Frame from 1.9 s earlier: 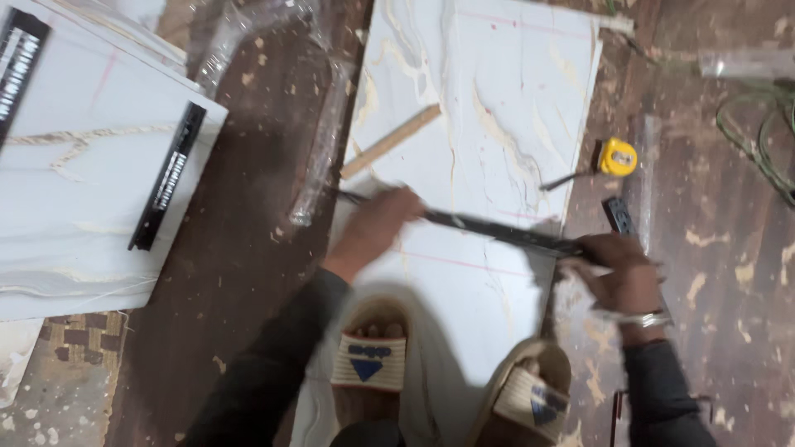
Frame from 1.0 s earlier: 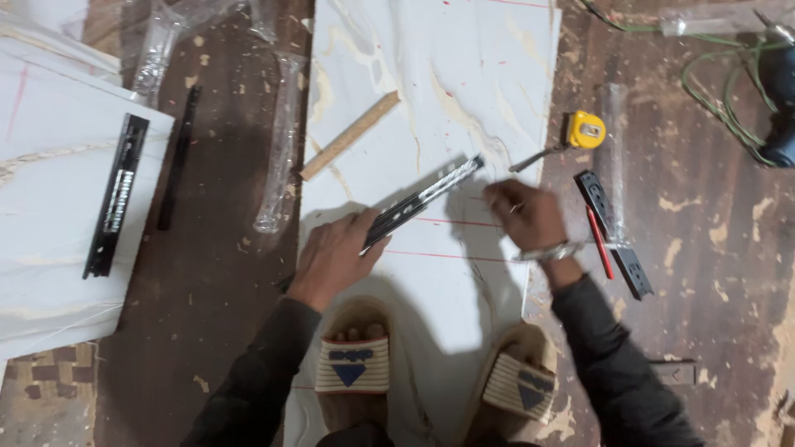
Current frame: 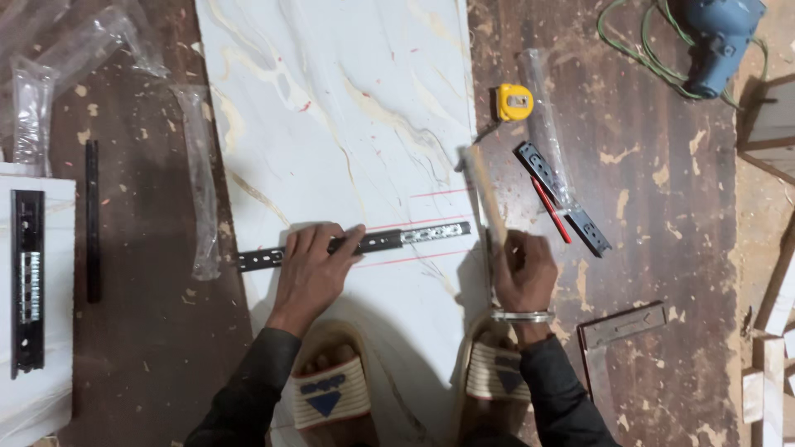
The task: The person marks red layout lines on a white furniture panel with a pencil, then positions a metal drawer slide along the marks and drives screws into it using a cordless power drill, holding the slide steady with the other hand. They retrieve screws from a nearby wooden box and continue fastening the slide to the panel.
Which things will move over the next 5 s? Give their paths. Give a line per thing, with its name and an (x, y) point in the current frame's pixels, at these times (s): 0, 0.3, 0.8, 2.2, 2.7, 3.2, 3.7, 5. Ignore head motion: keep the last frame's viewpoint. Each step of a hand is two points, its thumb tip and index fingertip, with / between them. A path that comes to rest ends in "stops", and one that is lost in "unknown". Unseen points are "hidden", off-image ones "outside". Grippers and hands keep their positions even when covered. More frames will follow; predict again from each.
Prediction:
black metal drawer slide: (354, 245) (353, 240) (375, 239) (383, 247) (382, 251) (374, 253) (378, 252) (382, 253)
short wooden strip: (487, 199) (469, 197) (460, 198) (468, 205) (467, 209) (463, 206) (467, 207) (473, 212)
left hand: (358, 257)/(361, 228) (364, 253)/(367, 225) (412, 248)/(417, 221) (419, 255)/(426, 227) (418, 258)/(424, 229) (407, 260)/(417, 233) (412, 259)/(423, 230) (408, 258)/(427, 251)
right hand: (496, 248)/(505, 236) (471, 253)/(478, 230) (460, 263)/(461, 240) (470, 268)/(475, 228) (468, 274)/(476, 233) (460, 274)/(470, 232) (465, 273)/(474, 234) (473, 272)/(484, 235)

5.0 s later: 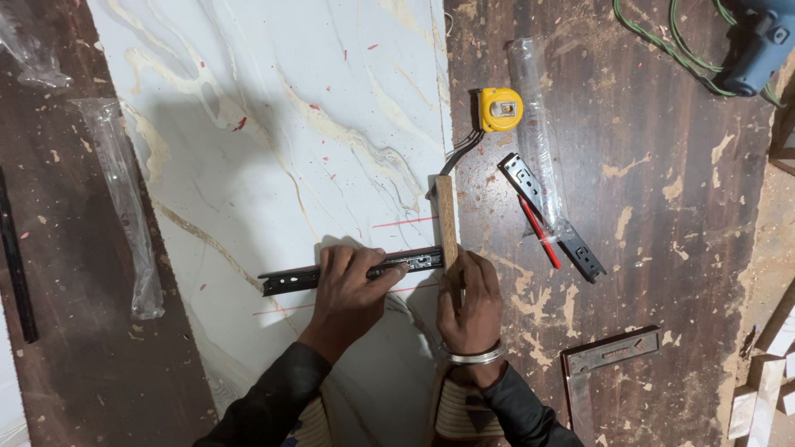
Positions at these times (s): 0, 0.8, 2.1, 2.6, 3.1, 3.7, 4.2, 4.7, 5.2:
black metal drawer slide: (353, 271) (374, 258) (370, 260) (343, 270) (362, 267) (361, 264) (352, 268) (332, 275) (345, 270)
short wooden strip: (450, 233) (518, 260) stops
blue power drill: (763, 43) (763, 43) (763, 43) (763, 43) outside (684, 228) stops
wooden box of screws: (784, 130) (784, 130) (784, 130) (784, 130) (784, 130) outside outside (618, 79) (599, 90)
left hand: (382, 275)/(402, 269) (396, 269)/(412, 259) (389, 269)/(403, 260) (371, 273)/(385, 266) (367, 263)/(379, 262) (372, 253)/(380, 252) (361, 255)/(368, 251) (355, 277)/(366, 272) (369, 277)/(383, 270)
right hand: (453, 288)/(466, 249) (448, 252)/(472, 217) (463, 245)/(469, 238) (630, 129)/(638, 123) (674, 78)/(693, 115) (761, 137)/outside (706, 154)/(749, 144) (513, 161)/(531, 144) (525, 109)/(525, 88)

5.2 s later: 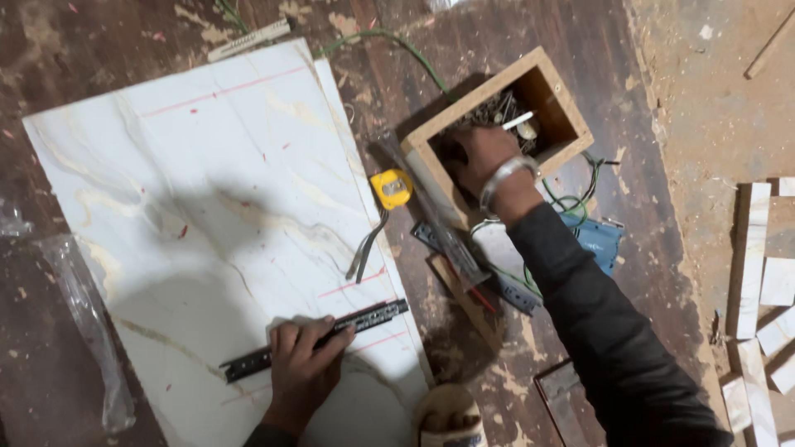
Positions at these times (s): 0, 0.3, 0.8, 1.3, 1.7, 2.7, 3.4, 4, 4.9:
black metal drawer slide: (316, 339) (318, 337) (320, 333) (318, 330) (316, 329) (317, 327) (313, 329) (315, 328) (350, 309)
blue power drill: (594, 243) (594, 243) (556, 245) (553, 306) (559, 340) (559, 340) (568, 301) (575, 296) (433, 401)
left hand: (340, 341)/(351, 331) (344, 337)/(353, 327) (348, 331)/(355, 322) (345, 328)/(352, 322) (345, 327)/(352, 317) (346, 326)/(353, 317) (343, 326)/(350, 317) (343, 326)/(351, 315) (374, 315)/(383, 308)
right hand: (448, 158)/(445, 141) (456, 153)/(458, 144) (570, 218)/(572, 208) (584, 284)/(586, 274) (527, 219)/(534, 216) (500, 219)/(509, 212) (559, 318)/(575, 307) (579, 309)/(567, 290) (519, 367)/(507, 316)

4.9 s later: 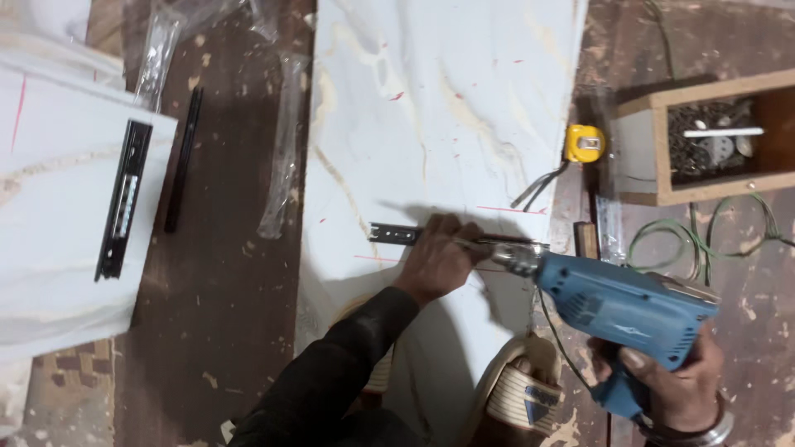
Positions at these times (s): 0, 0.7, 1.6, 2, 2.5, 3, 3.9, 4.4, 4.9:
black metal drawer slide: (457, 241) (466, 245) (468, 246) (467, 245) (471, 245) (472, 245) (471, 245) (478, 240) (479, 244)
blue power drill: (617, 310) (497, 280) (486, 274) (460, 270) (438, 267) (440, 265) (432, 267) (380, 288) (361, 275)
left hand: (477, 256)/(488, 254) (493, 260)/(498, 255) (491, 261)/(489, 257) (499, 267)/(496, 256) (502, 267)/(503, 254) (500, 270)/(500, 257) (500, 269)/(499, 256) (512, 273)/(509, 254) (517, 280)/(514, 257)
right hand: (629, 349)/(629, 304) (542, 337)/(563, 274) (526, 329)/(552, 268) (514, 333)/(522, 259) (526, 328)/(504, 246) (527, 327)/(512, 248) (526, 326)/(502, 247) (511, 315)/(445, 254) (504, 315)/(429, 263)

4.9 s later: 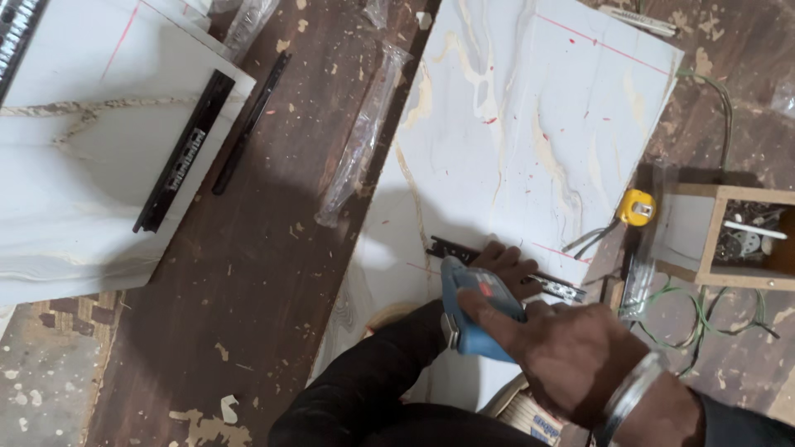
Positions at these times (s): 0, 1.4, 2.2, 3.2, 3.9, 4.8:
black metal drawer slide: (506, 271) (474, 261) stops
blue power drill: (479, 308) (655, 440) (652, 424) (601, 414) (598, 418) (547, 395)
small dark screw: hidden hidden hidden (523, 275) (523, 279) (494, 260)
left hand: (529, 310)/(530, 288) (766, 188)/(768, 188) (662, 213)/(664, 214) (523, 260)/(517, 276) (532, 268)/(519, 282) (561, 345)/(565, 330)
right hand: (541, 351)/(476, 285) (638, 436)/(654, 408) (643, 443)/(651, 417) (590, 445)/(613, 401) outside/(605, 403) (574, 429)/(524, 399)

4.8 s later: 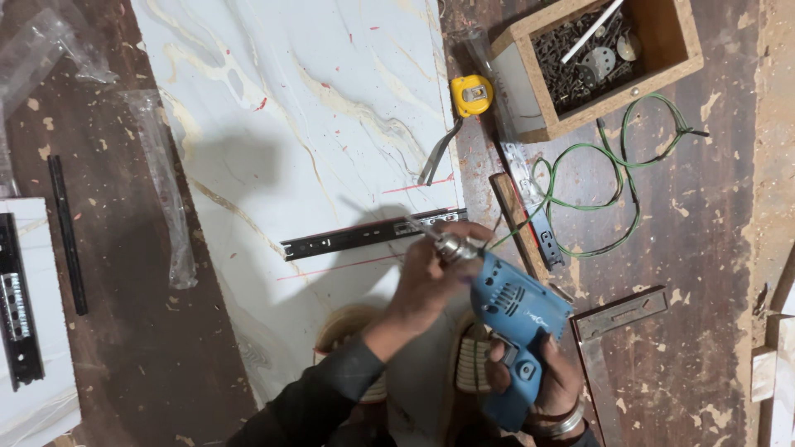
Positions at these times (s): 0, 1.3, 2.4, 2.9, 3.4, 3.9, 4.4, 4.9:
black metal drawer slide: (374, 233) (374, 233) (374, 233) (374, 233) (378, 231) (379, 232) (401, 229) (404, 235)
blue power drill: (519, 317) (513, 321) (502, 324) (500, 321) (582, 302) (583, 303) (618, 307) (611, 315)
small dark screw: (407, 217) (384, 232) (379, 236) (383, 236) (478, 189) (480, 195) (513, 186) (482, 213)
left hand: (473, 273)/(480, 253) (367, 211)/(393, 194) (359, 215)/(383, 204) (367, 216)/(384, 204) (423, 253)/(425, 234) (443, 261)/(436, 231) (498, 287)/(499, 234) (415, 252)/(411, 226)
right hand: (556, 337)/(501, 331) (528, 348)/(509, 309) (505, 365)/(514, 298) (498, 362)/(516, 297) (594, 335)/(576, 302) (597, 338)/(581, 306) (636, 347)/(614, 312) (624, 355)/(614, 307)

